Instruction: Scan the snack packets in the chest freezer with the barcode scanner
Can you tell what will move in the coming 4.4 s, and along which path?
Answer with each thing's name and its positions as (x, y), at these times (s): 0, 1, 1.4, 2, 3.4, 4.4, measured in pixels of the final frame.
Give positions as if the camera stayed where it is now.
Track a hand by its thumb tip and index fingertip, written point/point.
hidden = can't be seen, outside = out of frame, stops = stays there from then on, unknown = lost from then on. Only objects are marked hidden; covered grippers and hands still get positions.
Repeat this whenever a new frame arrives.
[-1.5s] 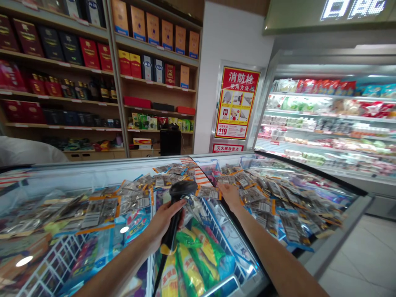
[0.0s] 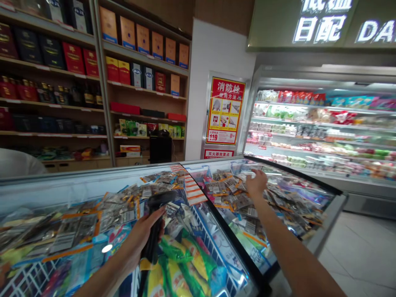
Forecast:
black and yellow barcode scanner: (156, 218) (157, 214) (157, 215) (158, 215) (173, 232) (173, 235)
clear snack packet with orange trim: hidden hidden (176, 182) (182, 187) (197, 208) (213, 191)
left hand: (167, 208)/(164, 221) (166, 206)/(165, 221) (166, 206)/(165, 221) (167, 206)/(166, 221) (184, 228)/(183, 237) (185, 228)/(183, 240)
right hand: (249, 175)/(249, 169) (166, 195)/(167, 189) (173, 191)/(173, 179) (177, 179)/(175, 174) (197, 209)/(199, 198) (220, 189)/(223, 188)

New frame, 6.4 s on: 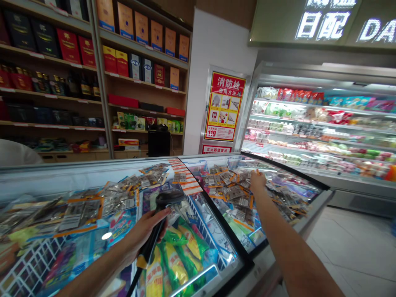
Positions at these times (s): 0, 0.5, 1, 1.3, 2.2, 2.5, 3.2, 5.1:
black and yellow barcode scanner: (161, 216) (154, 213) (126, 201) (128, 201) (155, 208) (156, 209) (151, 210) (213, 202)
clear snack packet with orange trim: hidden hidden (159, 176) (166, 173) (186, 185) (188, 185) (235, 176) hidden
left hand: (173, 208)/(168, 225) (164, 205)/(161, 221) (140, 190)/(137, 204) (139, 190)/(138, 202) (165, 202)/(162, 216) (165, 203)/(162, 218) (162, 202)/(162, 214) (150, 183)/(150, 186)
right hand: (253, 168)/(255, 168) (203, 171)/(203, 169) (164, 174)/(164, 176) (171, 174)/(171, 177) (194, 186)/(193, 187) (196, 185)/(196, 187) (242, 176)/(242, 176) (212, 191)/(207, 198)

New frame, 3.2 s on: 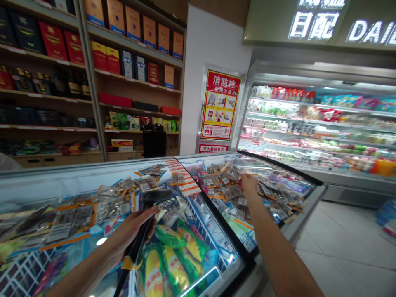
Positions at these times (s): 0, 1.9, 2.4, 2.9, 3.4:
black and yellow barcode scanner: (148, 214) (213, 203) (207, 213) (226, 199) (250, 195)
clear snack packet with orange trim: hidden (152, 188) (167, 183) (175, 182) (215, 177)
left hand: (160, 205)/(160, 218) (147, 186)/(146, 189) (162, 186)/(162, 183) (171, 185)/(172, 182) (216, 180)/(215, 177)
right hand: (240, 176)/(240, 175) (212, 192)/(207, 199) (203, 201)/(200, 207) (224, 189)/(222, 196) (250, 188)/(248, 192)

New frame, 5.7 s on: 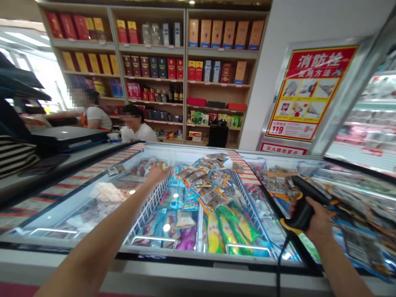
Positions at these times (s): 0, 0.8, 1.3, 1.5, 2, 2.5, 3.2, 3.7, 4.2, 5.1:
black and yellow barcode scanner: (304, 206) (310, 204) (301, 204) (300, 205) (314, 220) (299, 215) (297, 211) (323, 214) (353, 223) (330, 222)
bunch of orange and blue snack packets: (199, 176) (204, 176) (208, 176) (201, 176) stops
clear snack packet with orange trim: (212, 199) (212, 199) (212, 199) (212, 199) (247, 199) (255, 176) (250, 175) (252, 174) (285, 183) hidden
right hand: (304, 199)/(301, 197) (308, 198)/(301, 196) (300, 198)/(296, 200) (302, 200)/(296, 203) (318, 210)/(310, 213) (302, 205)/(290, 203) (301, 199)/(290, 201) (331, 205)/(318, 203) (362, 217)/(348, 214) (336, 215)/(325, 214)

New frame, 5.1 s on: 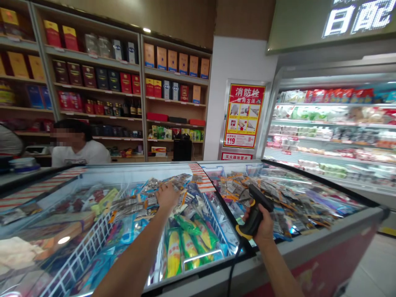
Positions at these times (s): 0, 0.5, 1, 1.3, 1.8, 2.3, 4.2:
black and yellow barcode scanner: (256, 211) (242, 210) (228, 210) (228, 209) (230, 210) (264, 203) (231, 209)
clear snack packet with blue trim: (175, 187) (185, 184) (195, 184) (199, 184) (199, 186) (221, 179) hidden
left hand: (179, 190)/(172, 185) (182, 192)/(182, 179) (191, 190)/(188, 181) (195, 191)/(192, 181) (195, 192)/(192, 180) (218, 184)/(218, 177) (195, 179)/(195, 179)
right hand: (258, 204)/(253, 205) (243, 201)/(238, 205) (230, 199)/(223, 200) (231, 198)/(225, 202) (232, 198)/(226, 201) (267, 195)/(261, 195) (231, 197)/(226, 201)

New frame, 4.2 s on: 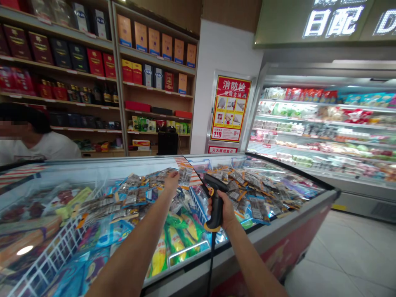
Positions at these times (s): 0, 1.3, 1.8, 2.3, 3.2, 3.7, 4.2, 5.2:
black and yellow barcode scanner: (217, 201) (251, 194) (266, 198) (235, 198) (219, 200) (219, 201) (239, 196) (247, 196)
clear snack packet with barcode: (184, 177) hidden (231, 172) hidden hidden hidden hidden hidden
clear snack packet with blue trim: hidden hidden hidden hidden (174, 182) (182, 169) (201, 166) hidden
right hand: (217, 190)/(212, 194) (253, 185)/(248, 188) (268, 188)/(263, 190) (235, 188)/(232, 192) (219, 189)/(214, 192) (219, 189)/(214, 193) (239, 185)/(235, 191) (247, 186)/(243, 190)

